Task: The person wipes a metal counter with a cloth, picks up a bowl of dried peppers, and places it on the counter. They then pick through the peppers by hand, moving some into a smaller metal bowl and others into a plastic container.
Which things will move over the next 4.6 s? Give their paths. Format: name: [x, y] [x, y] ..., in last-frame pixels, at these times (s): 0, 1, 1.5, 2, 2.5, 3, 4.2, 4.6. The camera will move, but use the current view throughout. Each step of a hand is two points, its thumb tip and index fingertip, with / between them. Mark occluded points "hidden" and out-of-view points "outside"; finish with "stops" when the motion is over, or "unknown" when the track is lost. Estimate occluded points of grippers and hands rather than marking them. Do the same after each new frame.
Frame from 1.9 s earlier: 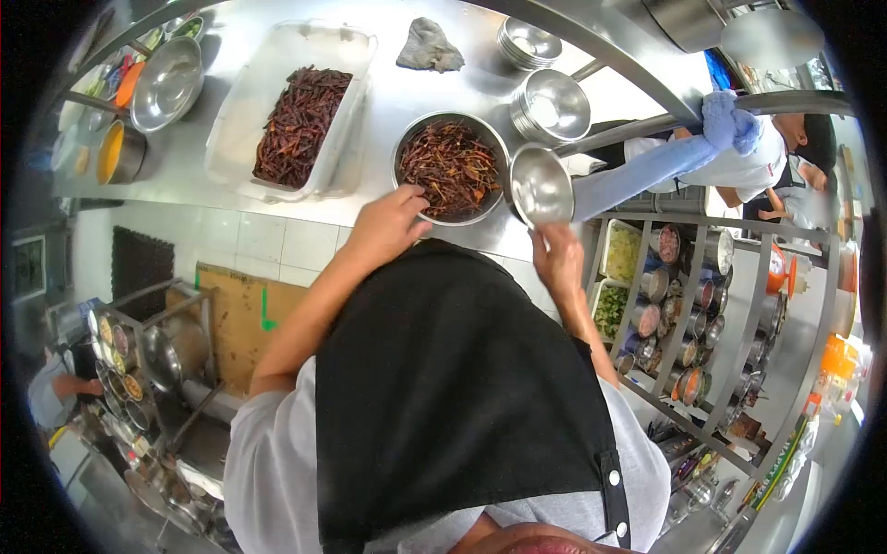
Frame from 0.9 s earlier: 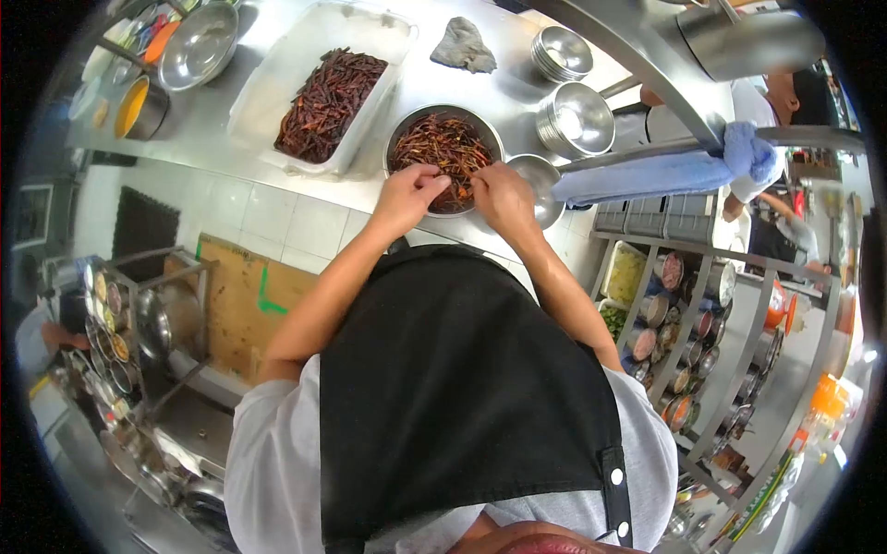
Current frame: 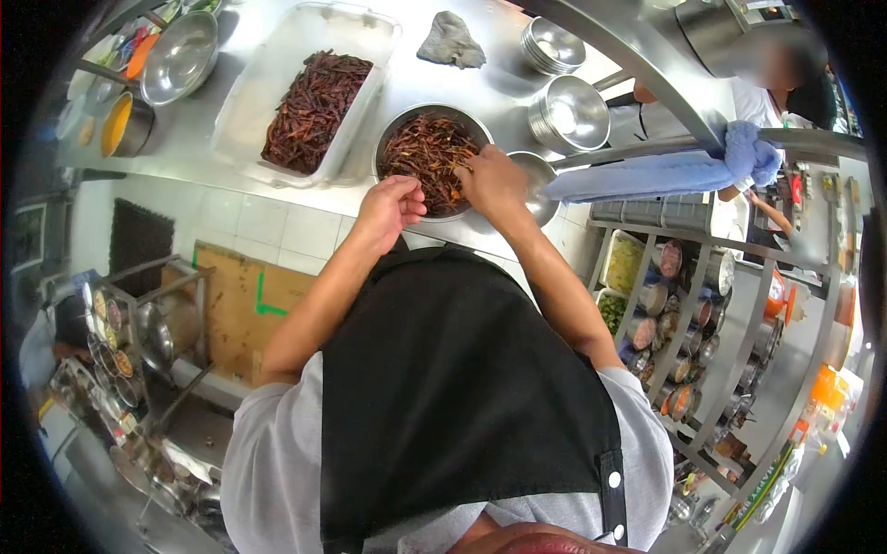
first small bunch of dried chili peppers: [407, 202] [454, 171] [404, 185] [385, 188] [448, 189] [407, 188] [445, 162] [443, 159]
left hand: [411, 183]/[418, 182] [452, 157]/[457, 163] [401, 168]/[414, 163] [385, 171]/[395, 177] [450, 173]/[452, 179] [411, 168]/[420, 169] [445, 145]/[447, 155] [444, 146]/[444, 159]
right hand: [467, 171]/[476, 171] [465, 168]/[467, 177] [521, 182]/[517, 185] [466, 175]/[478, 175] [458, 187]/[466, 190] [509, 178]/[513, 178] [461, 158]/[454, 161] [454, 160]/[454, 162]

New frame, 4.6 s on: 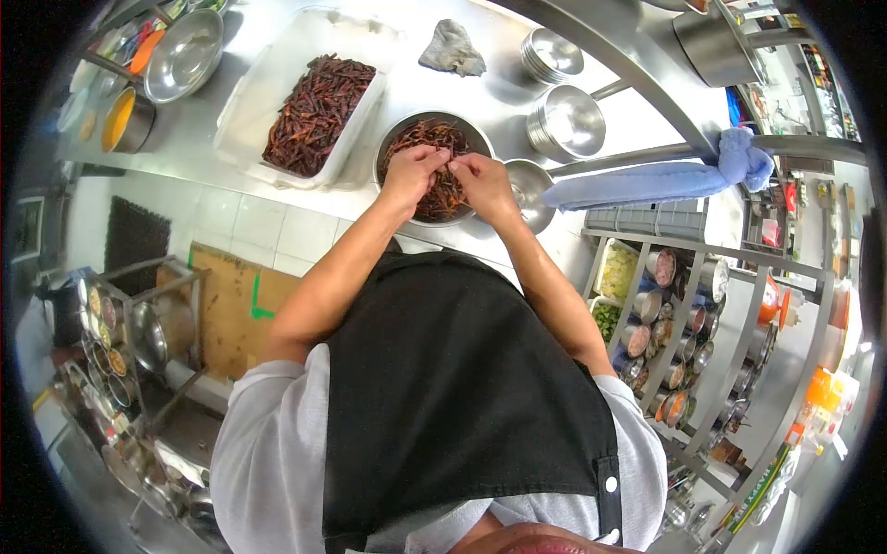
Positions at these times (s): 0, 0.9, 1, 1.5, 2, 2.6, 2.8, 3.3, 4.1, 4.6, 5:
first small bunch of dried chili peppers: [443, 165] [451, 178] [458, 185] [458, 189] [395, 154] hidden hidden hidden hidden hidden hidden
second small bunch of dried chili peppers: hidden hidden hidden hidden hidden hidden [458, 161] [485, 173] [504, 183] [499, 204] [469, 234]
left hand: [445, 152]/[445, 165] [449, 161]/[448, 172] [463, 174]/[461, 185] [467, 175]/[465, 181] [401, 131]/[404, 136] [317, 118]/[308, 115] [371, 149]/[364, 143] [480, 175]/[477, 174] [508, 184]/[506, 185] [497, 192]/[499, 201] [474, 217]/[478, 220]
right hand: [454, 166]/[454, 168] [470, 164]/[464, 169] [473, 162]/[468, 167] [476, 196]/[475, 192] [515, 189]/[513, 189] [450, 169]/[456, 169] [462, 161]/[465, 160] [497, 171]/[491, 172] [513, 186]/[511, 189] [511, 209]/[509, 207] [521, 197]/[522, 194]

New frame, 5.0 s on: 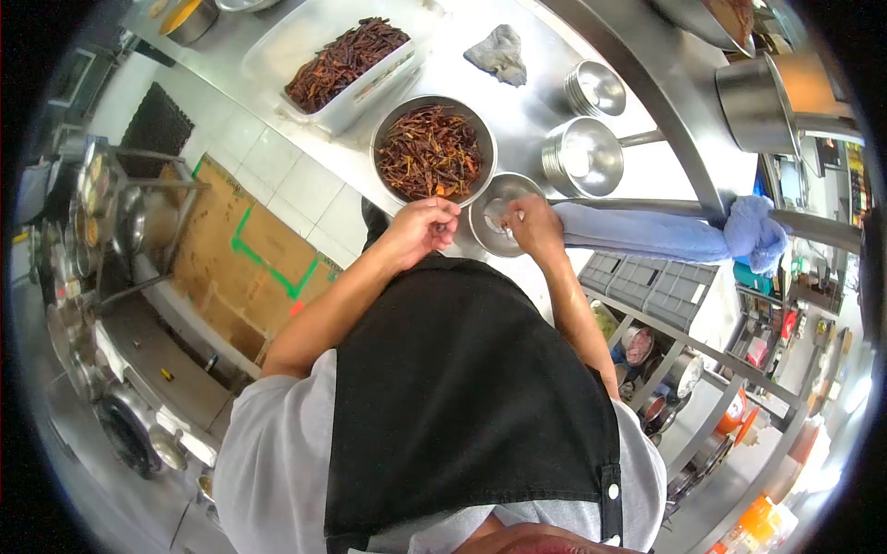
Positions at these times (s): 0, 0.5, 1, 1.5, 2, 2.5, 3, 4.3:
second small bunch of dried chili peppers: [438, 224] [383, 232] [447, 171] [435, 224] [398, 225] [400, 190] [461, 165] [474, 215]
left hand: [449, 209]/[453, 214] [386, 204]/[393, 211] [452, 171]/[450, 176] [448, 205]/[447, 209] [402, 202]/[407, 204] [410, 170]/[416, 171] [481, 142]/[475, 153] [480, 207]/[482, 211]
right hand: [508, 211]/[511, 209] [420, 161]/[429, 158] [455, 152]/[452, 158] [488, 229]/[488, 232] [450, 161]/[457, 157] [462, 136]/[461, 146] [469, 171]/[471, 180] [490, 225]/[488, 223]

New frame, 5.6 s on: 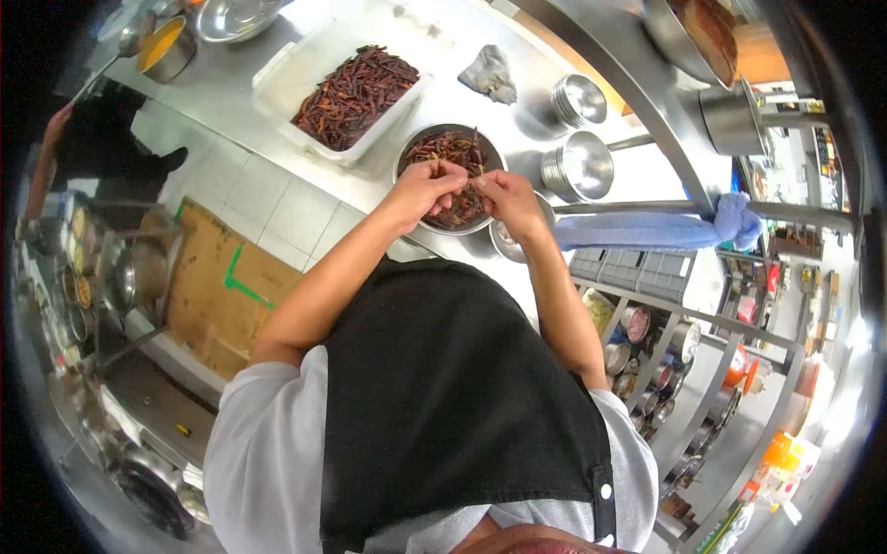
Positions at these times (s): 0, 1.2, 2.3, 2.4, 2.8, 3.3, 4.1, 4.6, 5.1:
second small bunch of dried chili peppers: [450, 183] [455, 180] [480, 214] [484, 217] [388, 121] hidden hidden hidden hidden
dried red chili pepper: hidden hidden hidden hidden hidden hidden [470, 214] [488, 231] hidden
left hand: [459, 174]/[458, 180] [465, 164]/[464, 172] [485, 215]/[484, 216] [489, 217]/[487, 219] [418, 128]/[415, 128] [373, 93]/[363, 86] [466, 217]/[464, 212] [487, 235]/[482, 230] [463, 214]/[458, 212]
right hand: [478, 182]/[475, 189] [473, 187]/[469, 192] [498, 216]/[500, 216] [500, 221]/[498, 223] [528, 218]/[528, 221] [433, 176]/[428, 169] [479, 207]/[475, 209] [501, 229]/[496, 231] [540, 212]/[535, 216]

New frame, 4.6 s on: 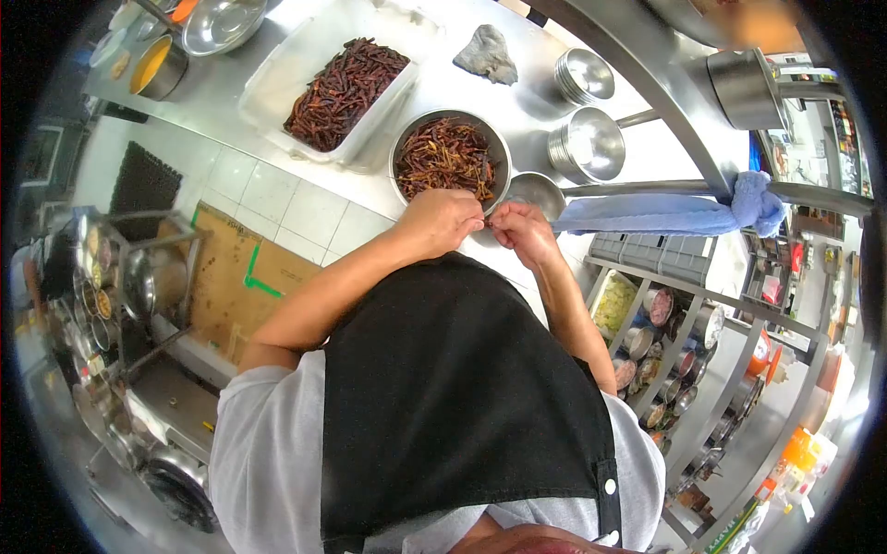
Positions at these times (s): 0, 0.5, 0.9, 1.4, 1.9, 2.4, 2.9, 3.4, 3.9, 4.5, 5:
third small bunch of dried chili peppers: hidden hidden hidden [485, 176] [466, 174] [459, 180] [415, 179] [418, 147] [462, 166] [472, 178] [461, 197]
left hand: [484, 226]/[478, 222] [458, 206]/[454, 204] [340, 117]/[332, 103] [346, 124]/[336, 114] [465, 166]/[457, 166] [457, 164]/[466, 175] [426, 154]/[435, 159] [423, 138]/[433, 141] [458, 165]/[460, 165] [469, 169]/[471, 174] [461, 185]/[464, 197]
right hand: [501, 218]/[496, 220] [541, 198]/[536, 203] [497, 192]/[508, 191] [487, 178]/[494, 175] [473, 180]/[472, 175] [469, 183]/[468, 184] [517, 186]/[513, 191] [461, 153]/[470, 157] [476, 152]/[473, 159] [483, 165]/[481, 174] [472, 190]/[468, 189]

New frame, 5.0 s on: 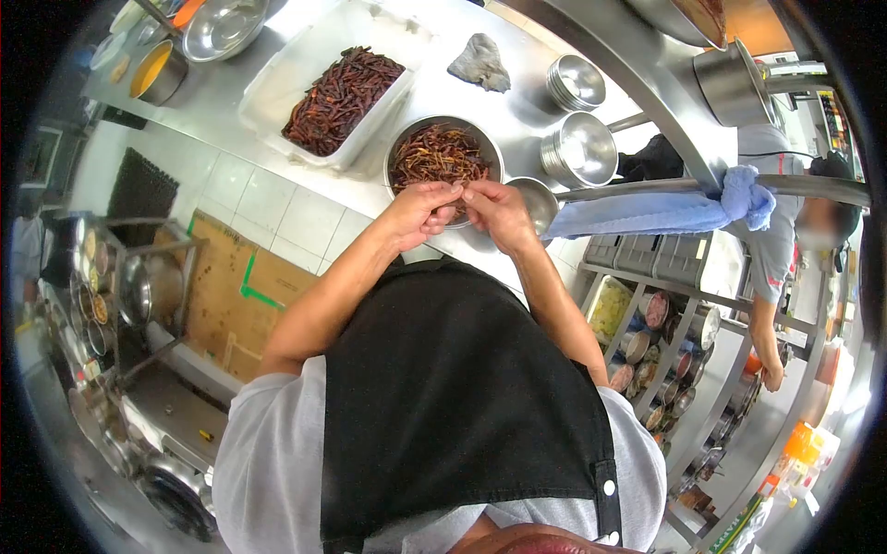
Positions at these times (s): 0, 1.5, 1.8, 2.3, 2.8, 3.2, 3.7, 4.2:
third small bunch of dried chili peppers: [456, 201] [420, 178] [330, 108] hidden hidden hidden hidden hidden
dried red chili pepper: hidden hidden hidden hidden hidden [468, 151] [488, 167] [483, 173]
left hand: [456, 188]/[459, 200] [424, 143]/[429, 153] [337, 87]/[340, 91] [365, 109]/[358, 103] [371, 115]/[361, 109] [406, 138]/[399, 129] [483, 156]/[487, 161] [468, 159]/[470, 163]
right hand: [467, 193]/[462, 193] [514, 210]/[512, 208] [531, 217]/[532, 217] [441, 166]/[456, 170] [433, 166]/[442, 164] [466, 154]/[467, 162] [491, 175]/[496, 182] [497, 174]/[499, 181]

